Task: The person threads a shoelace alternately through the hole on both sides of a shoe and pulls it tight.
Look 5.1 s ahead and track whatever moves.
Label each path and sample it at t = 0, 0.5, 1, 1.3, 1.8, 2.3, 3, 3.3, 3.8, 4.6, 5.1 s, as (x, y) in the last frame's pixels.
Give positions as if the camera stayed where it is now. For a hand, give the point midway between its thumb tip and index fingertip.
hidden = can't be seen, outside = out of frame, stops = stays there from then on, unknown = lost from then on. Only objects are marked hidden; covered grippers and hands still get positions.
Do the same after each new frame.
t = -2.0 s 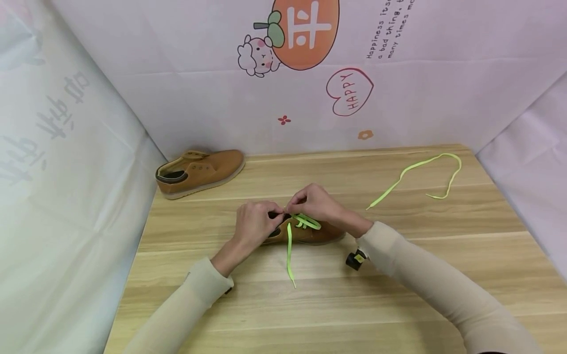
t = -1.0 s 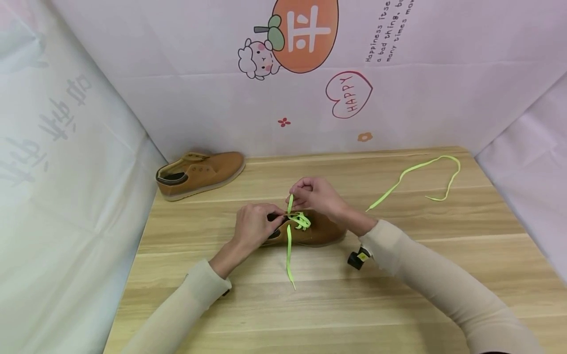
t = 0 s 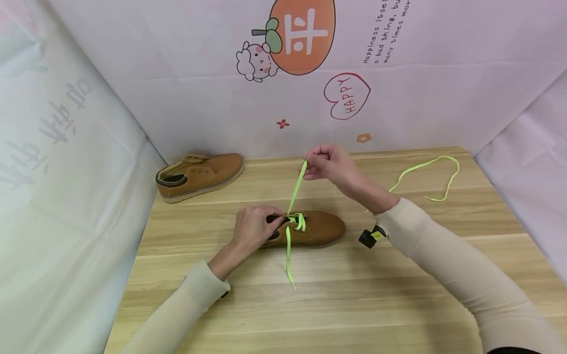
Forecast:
brown leather shoe: (302, 231) (302, 231) (302, 231) (302, 232) (301, 232) (295, 232) (292, 231) (291, 228) (295, 199) (303, 167) (306, 168)
neon green shoelace: (297, 221) (299, 222) (297, 222) (298, 222) (300, 222) (308, 158) stops
left hand: (289, 217) (289, 217) (289, 217) (289, 218) (290, 218) (273, 218) (266, 233) (266, 231) (268, 202) (278, 169) (282, 167)
right hand: (310, 160) (319, 142) (318, 138) (320, 142) (324, 180) (330, 222) (328, 229) (329, 226) (332, 198) (336, 168) (338, 167)

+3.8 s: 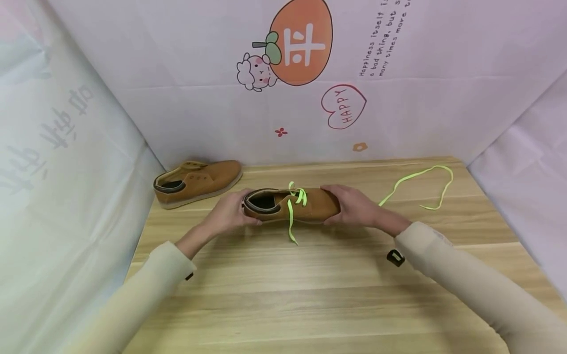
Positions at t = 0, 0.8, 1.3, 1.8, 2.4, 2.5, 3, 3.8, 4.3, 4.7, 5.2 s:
brown leather shoe: (292, 206) (301, 174) (303, 174) stops
left hand: (266, 208) (276, 176) (279, 173) (277, 172) (237, 158) (224, 157) (178, 169) (180, 188) (177, 192) (172, 195) (181, 192)
right hand: (329, 205) (333, 175) (335, 174) (334, 174) (306, 161) (297, 159) (249, 162) (235, 171) (236, 174) (234, 180) (248, 179)

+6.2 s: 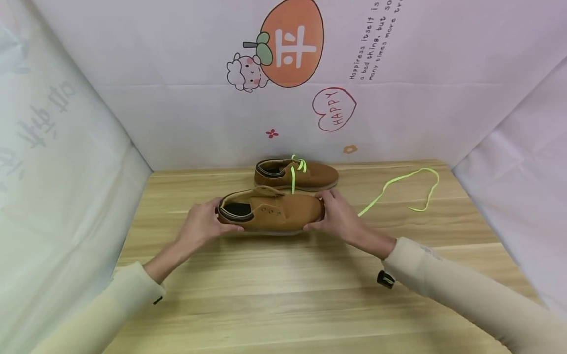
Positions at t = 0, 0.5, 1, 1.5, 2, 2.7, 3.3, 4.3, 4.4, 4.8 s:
brown leather shoe: (270, 212) (278, 232) (278, 236) stops
left hand: (239, 216) (250, 234) (251, 241) (251, 240) (253, 235) (276, 235) (290, 237) stops
right hand: (316, 213) (323, 232) (323, 233) (323, 235) (333, 229) (362, 219) stops

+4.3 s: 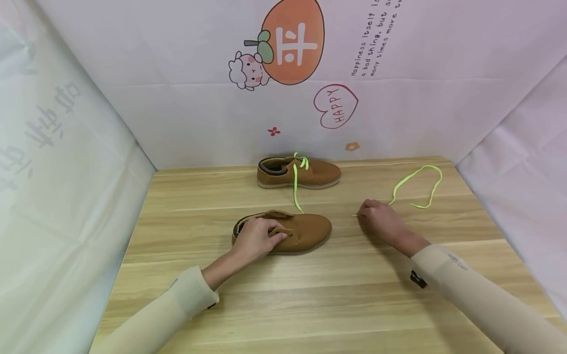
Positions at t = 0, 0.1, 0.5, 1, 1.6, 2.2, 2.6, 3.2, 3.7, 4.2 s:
neon green shoelace: (416, 171) (416, 171) (416, 173) (398, 192) (374, 210) (370, 215) stops
right hand: (366, 216) (367, 215) (364, 213) (349, 223) (317, 249) (304, 252) (300, 249) (299, 247) (298, 245) (301, 241)

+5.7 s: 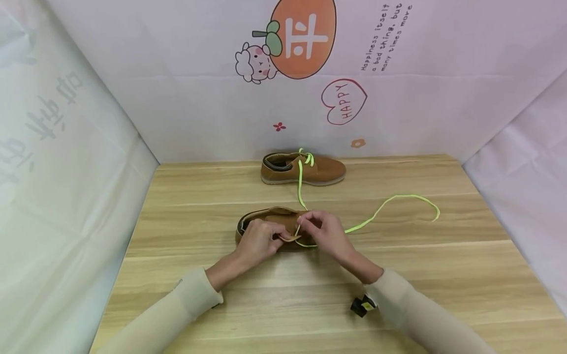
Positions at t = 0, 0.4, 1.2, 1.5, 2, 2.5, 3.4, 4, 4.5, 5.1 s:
neon green shoelace: (372, 218) (342, 243) (313, 254) (298, 246) (300, 228) (305, 220) (307, 220) (307, 220) (306, 220) (303, 222)
left hand: (291, 239) (291, 239) (291, 239) (291, 239) (292, 238) (292, 237) (296, 217) (293, 210) (295, 212) (295, 207)
right hand: (303, 224) (315, 200) (347, 151) (363, 129) (385, 109) (388, 115) (353, 167) (338, 191) (327, 205) (318, 215)

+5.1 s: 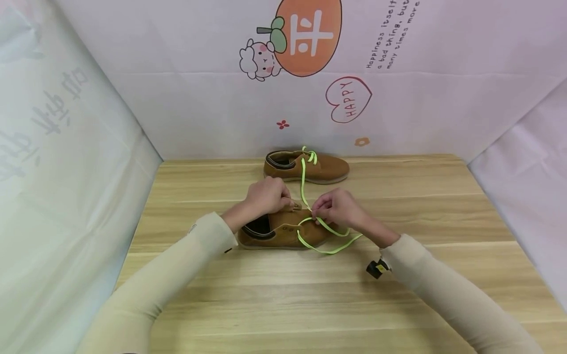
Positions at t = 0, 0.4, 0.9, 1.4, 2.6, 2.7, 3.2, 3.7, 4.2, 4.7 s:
right hand: (321, 214) (314, 214) (310, 213) (306, 212) (303, 206) (302, 206) (300, 208) (301, 210) (302, 207) (301, 204)

